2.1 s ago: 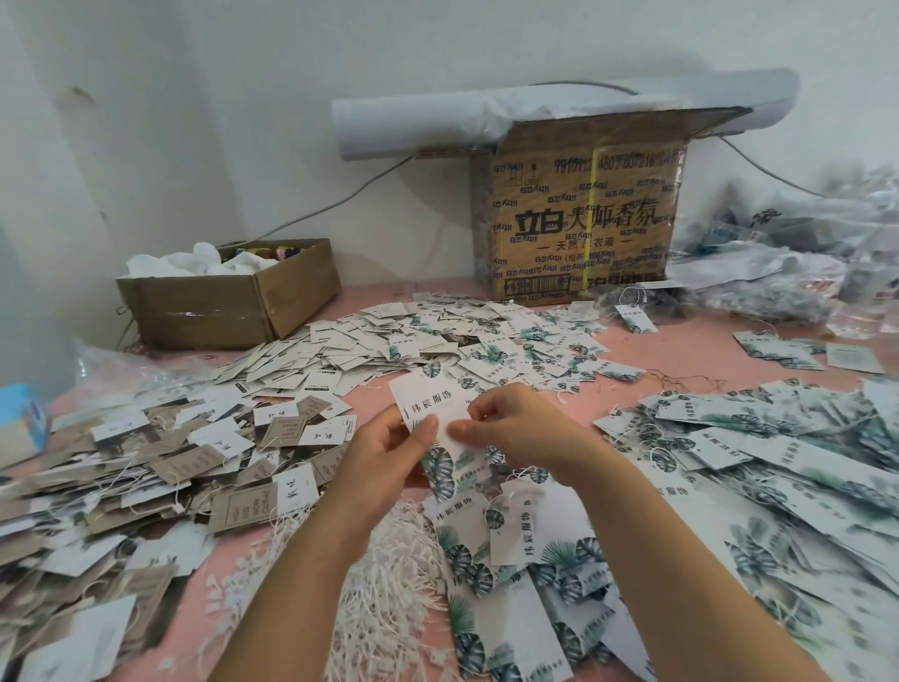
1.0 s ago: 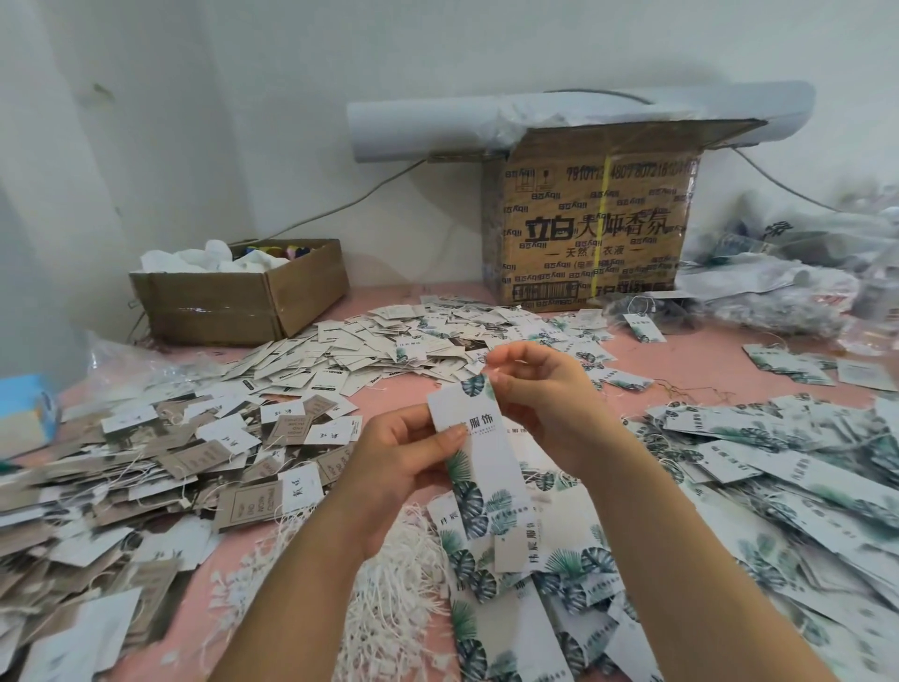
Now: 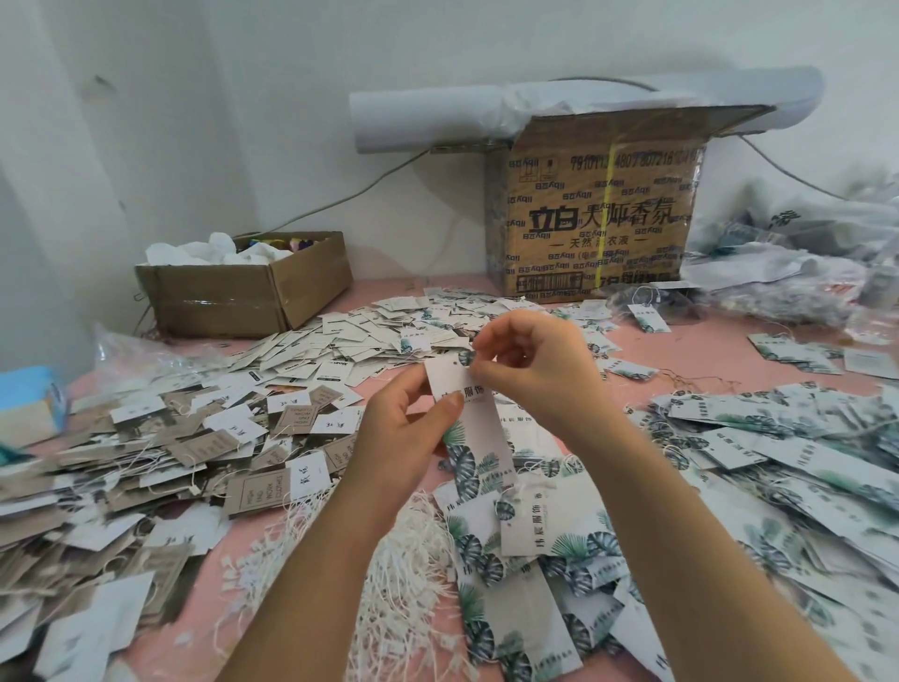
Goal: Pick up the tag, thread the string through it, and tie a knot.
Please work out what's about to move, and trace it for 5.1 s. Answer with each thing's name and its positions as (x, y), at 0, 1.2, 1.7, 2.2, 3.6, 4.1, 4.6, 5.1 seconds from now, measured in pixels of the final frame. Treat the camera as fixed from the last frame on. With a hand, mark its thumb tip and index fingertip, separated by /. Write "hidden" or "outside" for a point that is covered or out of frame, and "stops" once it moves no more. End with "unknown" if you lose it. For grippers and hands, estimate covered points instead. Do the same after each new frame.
pair of leaf-print tags: (471, 425) (459, 446) (469, 446) (457, 451) (463, 475) (469, 471) (465, 478) (460, 460)
white string: hidden (454, 374) (441, 387) (469, 392) (457, 389) (458, 392) (453, 390) (465, 389)
left hand: (460, 389)/(475, 370) (447, 384)/(453, 391) (385, 373)/(388, 374) (413, 381)/(417, 375) (454, 378)/(423, 350) (457, 384)/(430, 353) (461, 388)/(447, 376) (472, 448)/(466, 419)
right hand: (469, 368)/(472, 350) (446, 389)/(458, 369) (502, 391)/(501, 397) (505, 362)/(507, 358) (461, 376)/(441, 365) (455, 384)/(448, 385) (449, 383)/(446, 386) (475, 349)/(471, 353)

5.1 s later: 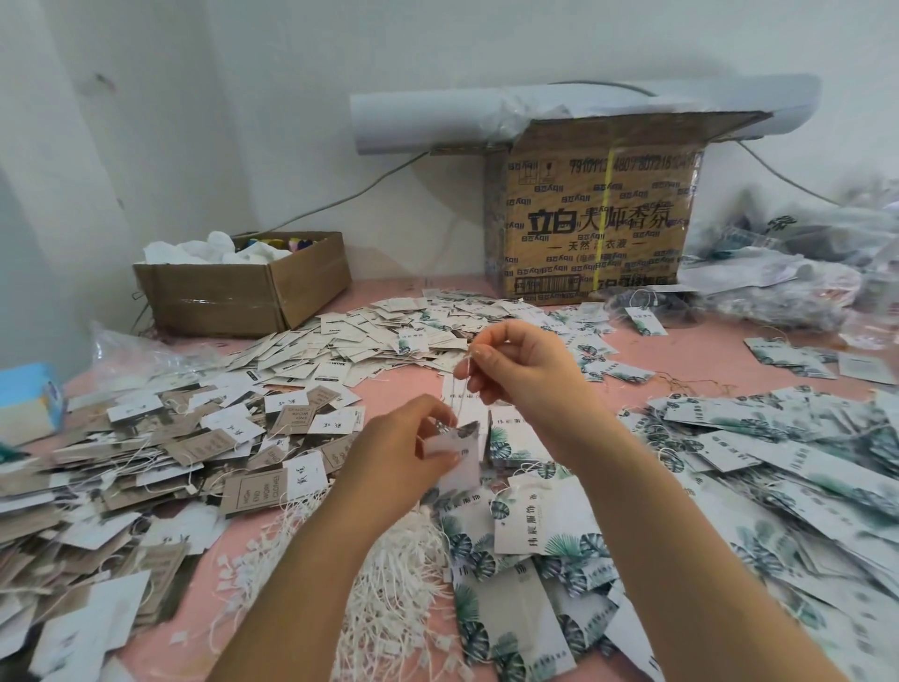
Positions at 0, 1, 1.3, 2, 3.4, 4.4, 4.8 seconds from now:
pair of leaf-print tags: (457, 461) (539, 525) (520, 533) stops
white leaf-print tag: hidden (464, 404) (464, 404) (464, 404) (464, 404) (421, 408) (416, 413)
white string: hidden hidden hidden (428, 476) (481, 477) hidden hidden
left hand: (469, 450)/(464, 420) (417, 570)/(447, 563) (428, 557)/(438, 553) (439, 459)/(436, 461) (439, 499)/(437, 507) (406, 426)/(400, 420) (403, 430)/(401, 415)
right hand: (472, 351)/(469, 355) (516, 465)/(535, 472) (493, 452)/(520, 462) (428, 482)/(438, 471) (539, 387)/(508, 368) (423, 441)/(408, 425) (500, 435)/(542, 450)

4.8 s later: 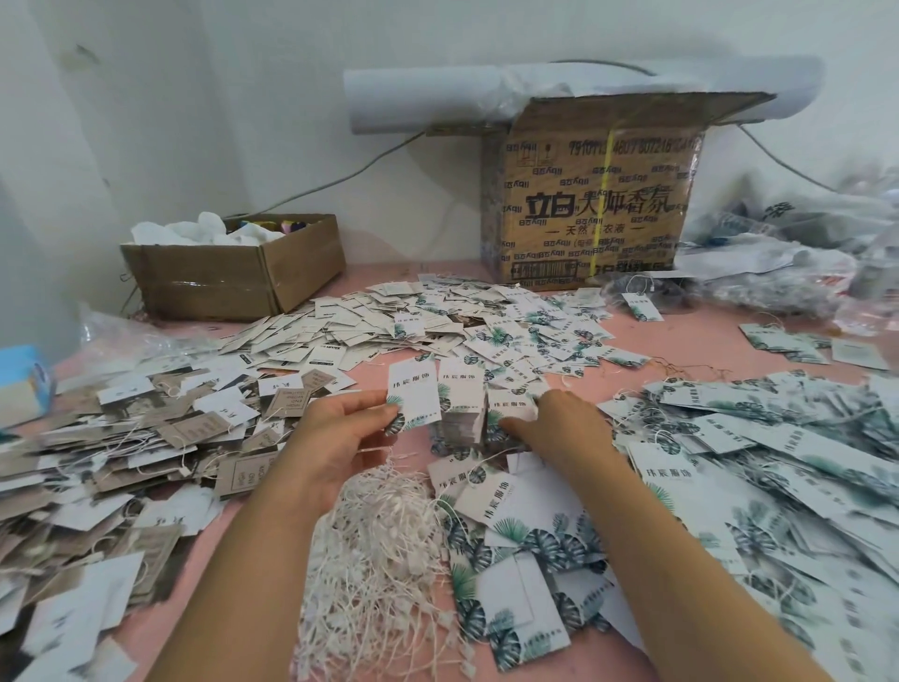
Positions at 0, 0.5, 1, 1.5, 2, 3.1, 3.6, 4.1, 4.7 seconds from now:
white leaf-print tag: (413, 395) (425, 402) (442, 402) (437, 417) (438, 409) (456, 414) (441, 418) (433, 419) (441, 448)
translucent leaf-print tag: (511, 413) (512, 408) (464, 366) (440, 403) (439, 394) (463, 403) (443, 411) (434, 414) (445, 443)
white string: hidden hidden hidden hidden (468, 346) (449, 342) (430, 358) (431, 370) (439, 372)
left hand: (400, 412)/(397, 397) (411, 422)/(408, 403) (429, 414)/(428, 391) (423, 381)/(432, 368) (425, 371)/(435, 349) (423, 348)/(455, 343) (417, 359)/(424, 367) (349, 345)/(353, 343) (432, 360)/(431, 353)
right hand: (497, 418)/(538, 433) (517, 408)/(539, 421) (465, 374)/(495, 389) (436, 410)/(459, 423) (478, 334)/(481, 338) (461, 342)/(454, 348) (436, 369)/(431, 371) (517, 347)/(502, 352) (434, 356)/(441, 362)

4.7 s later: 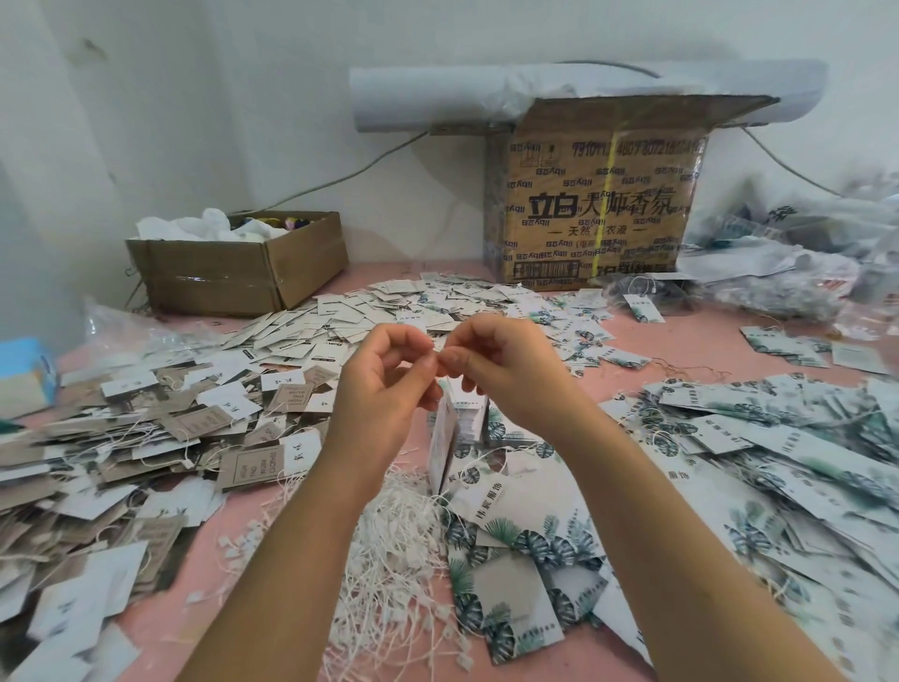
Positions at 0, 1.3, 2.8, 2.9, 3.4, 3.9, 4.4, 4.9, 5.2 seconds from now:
white leaf-print tag: (441, 443) (450, 443) (429, 454) (429, 454) (510, 607) stops
translucent leaf-print tag: (445, 439) (456, 439) (429, 447) (430, 447) (431, 428) (410, 386) (441, 403) (537, 509) (543, 511)
white string: (440, 368) (450, 380) (437, 370) (439, 367) (458, 359) (450, 344) (449, 331) hidden hidden
left hand: (433, 357)/(433, 350) (449, 370)/(441, 366) (442, 355)/(434, 366) (446, 359)/(434, 361) (423, 397)/(428, 366) (397, 350)/(391, 320) (415, 357)/(403, 326) (432, 501)/(436, 500) (449, 528)/(448, 519)
right hand: (436, 352)/(442, 358) (442, 366)/(448, 371) (433, 352)/(436, 359) (435, 346)/(438, 355) (461, 332)/(461, 331) (469, 345)/(461, 340) (446, 330)/(434, 354) (527, 431)/(480, 449) (521, 439)/(484, 464)

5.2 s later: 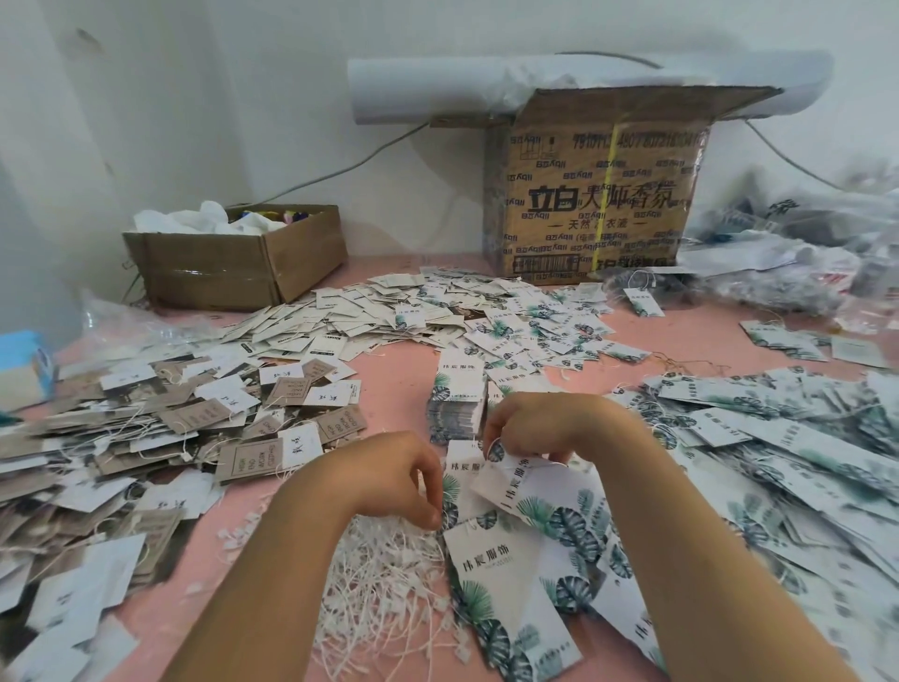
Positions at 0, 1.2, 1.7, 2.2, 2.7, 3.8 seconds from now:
translucent leaf-print tag: (541, 503) (473, 469) (477, 457) (488, 481) (528, 505) (517, 505)
left hand: (447, 520)/(447, 512) (444, 401)/(447, 420) (447, 397)/(448, 414) (462, 410)/(452, 423) (442, 495)/(434, 485) (445, 457)/(440, 451)
right hand: (519, 432)/(483, 457) (469, 385)/(456, 394) (467, 406)/(459, 412) (478, 440)/(480, 445) (493, 456)/(515, 461) (430, 437)/(453, 455)

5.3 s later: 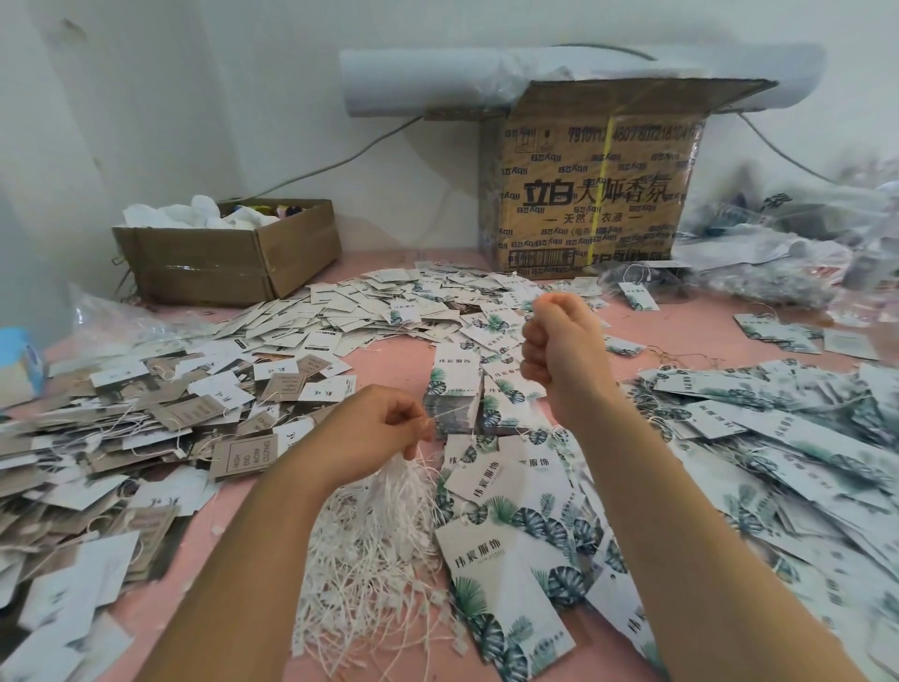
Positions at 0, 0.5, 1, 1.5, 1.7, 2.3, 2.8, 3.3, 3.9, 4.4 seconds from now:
white string: (475, 401) (429, 413) hidden hidden hidden hidden hidden hidden hidden hidden
white leaf-print tag: (455, 370) (455, 370) (454, 369) (428, 383) (410, 387) (425, 397) stops
translucent leaf-print tag: (513, 404) (513, 404) (513, 404) (513, 404) (513, 404) (513, 404) (513, 404) (506, 392) (522, 342) (465, 377)
left hand: (433, 418)/(438, 438) (421, 397)/(443, 397) (445, 405)/(438, 437) (399, 370)/(419, 408) (398, 400)/(404, 412) (411, 405)/(419, 418) (417, 411)/(423, 426) stops
right hand: (528, 311)/(535, 315) (440, 418)/(446, 431) (460, 399)/(453, 368) (447, 389)/(429, 373) (454, 393)/(443, 367) (469, 404)/(490, 391) (490, 398)/(519, 383) (483, 395)/(532, 391) (526, 352)/(537, 376) (483, 367)/(503, 367)

